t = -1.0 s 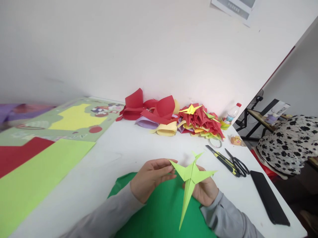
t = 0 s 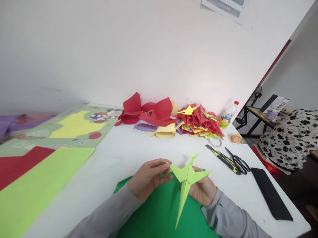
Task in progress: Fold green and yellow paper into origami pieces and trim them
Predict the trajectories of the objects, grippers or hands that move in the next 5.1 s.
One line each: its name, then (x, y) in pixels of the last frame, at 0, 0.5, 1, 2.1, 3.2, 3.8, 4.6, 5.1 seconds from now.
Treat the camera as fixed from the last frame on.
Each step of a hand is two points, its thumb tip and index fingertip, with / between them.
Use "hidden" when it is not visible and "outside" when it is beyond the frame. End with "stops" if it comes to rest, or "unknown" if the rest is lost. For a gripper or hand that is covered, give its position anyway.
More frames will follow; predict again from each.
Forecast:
light green origami airplane: (187, 178) (182, 180) (181, 178) (190, 168) (192, 178) (186, 192) stops
left hand: (173, 165)/(171, 165) (170, 161)/(173, 160) (162, 156)/(165, 155) (167, 160)/(167, 160) (171, 163)/(171, 165) (173, 165)/(169, 172) (172, 163)/(170, 169) (172, 166)/(168, 170)
right hand: (188, 177)/(183, 170) (184, 183)/(186, 175) (182, 183)/(188, 174) (191, 173)/(196, 168) (193, 179)/(194, 174) (189, 189)/(189, 183) stops

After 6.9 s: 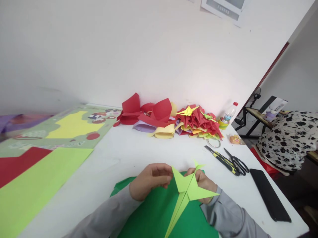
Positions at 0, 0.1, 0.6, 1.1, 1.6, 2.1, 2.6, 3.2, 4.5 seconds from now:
light green origami airplane: (187, 190) (187, 191) (188, 188) (187, 188) (186, 188) (186, 188) (185, 188) (188, 184) (190, 167)
left hand: (174, 180)/(172, 176) (176, 178)/(174, 179) (174, 168)/(171, 182) (174, 170)/(171, 176) (173, 173)/(168, 178) (172, 174)/(169, 176) (171, 174)/(167, 178) (176, 173)/(172, 175) (187, 186)/(183, 193)
right hand: (190, 187)/(187, 181) (190, 188)/(187, 181) (190, 185)/(187, 178) (190, 183)/(187, 178) (190, 184)/(185, 179) (189, 185)/(185, 179) (188, 183)/(185, 180) (192, 179)/(188, 179) (188, 172)/(193, 167)

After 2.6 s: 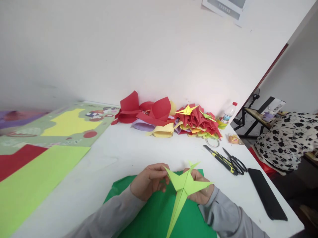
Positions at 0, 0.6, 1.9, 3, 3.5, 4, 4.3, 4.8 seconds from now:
light green origami airplane: (184, 187) (186, 183) (189, 166) (182, 170) (181, 170) (182, 169) (182, 168) (183, 166)
left hand: (170, 173)/(166, 177) (174, 172)/(170, 174) (186, 186)/(182, 192) (188, 196)/(187, 197) (186, 199)/(184, 199) (187, 196)/(182, 203) (187, 196)/(182, 199) (186, 199)/(185, 205)
right hand: (186, 182)/(184, 179) (191, 178)/(187, 178) (187, 171)/(192, 166) (182, 176)/(188, 171) (183, 176)/(188, 171) (183, 176)/(188, 170) (184, 175)/(189, 169) (184, 173)/(189, 167)

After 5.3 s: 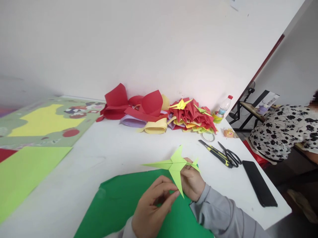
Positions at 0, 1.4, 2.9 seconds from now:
left hand: (177, 192)/(178, 197) (181, 191)/(175, 187) (182, 189)/(174, 196)
right hand: (175, 171)/(180, 163) (176, 170)/(181, 164) (178, 174)/(185, 168)

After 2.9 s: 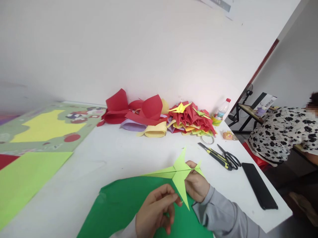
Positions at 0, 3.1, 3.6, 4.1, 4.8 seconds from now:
light green origami airplane: (178, 171) (202, 158) (193, 161) (184, 169) (173, 168)
right hand: (178, 177)/(184, 171) (203, 154)/(198, 155) (196, 163)/(197, 167) (186, 168)/(189, 170) (206, 147)/(205, 156)

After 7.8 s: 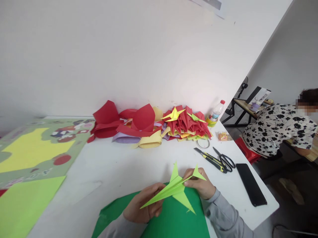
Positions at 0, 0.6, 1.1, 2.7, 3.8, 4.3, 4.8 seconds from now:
light green origami airplane: (174, 188) (172, 193) (167, 191) (150, 192) (146, 196) (150, 200) (145, 197)
left hand: (161, 186)/(168, 190) (159, 186)/(167, 191) (157, 182)/(164, 187) (159, 190)/(158, 179) (161, 194)/(152, 189) (164, 199)/(152, 189) (164, 195)/(149, 182)
right hand: (183, 185)/(183, 182) (181, 191)/(181, 187) (176, 188)/(177, 185) (168, 206)/(173, 204) (172, 199)/(173, 199) (168, 200)/(169, 209) (178, 194)/(174, 196)

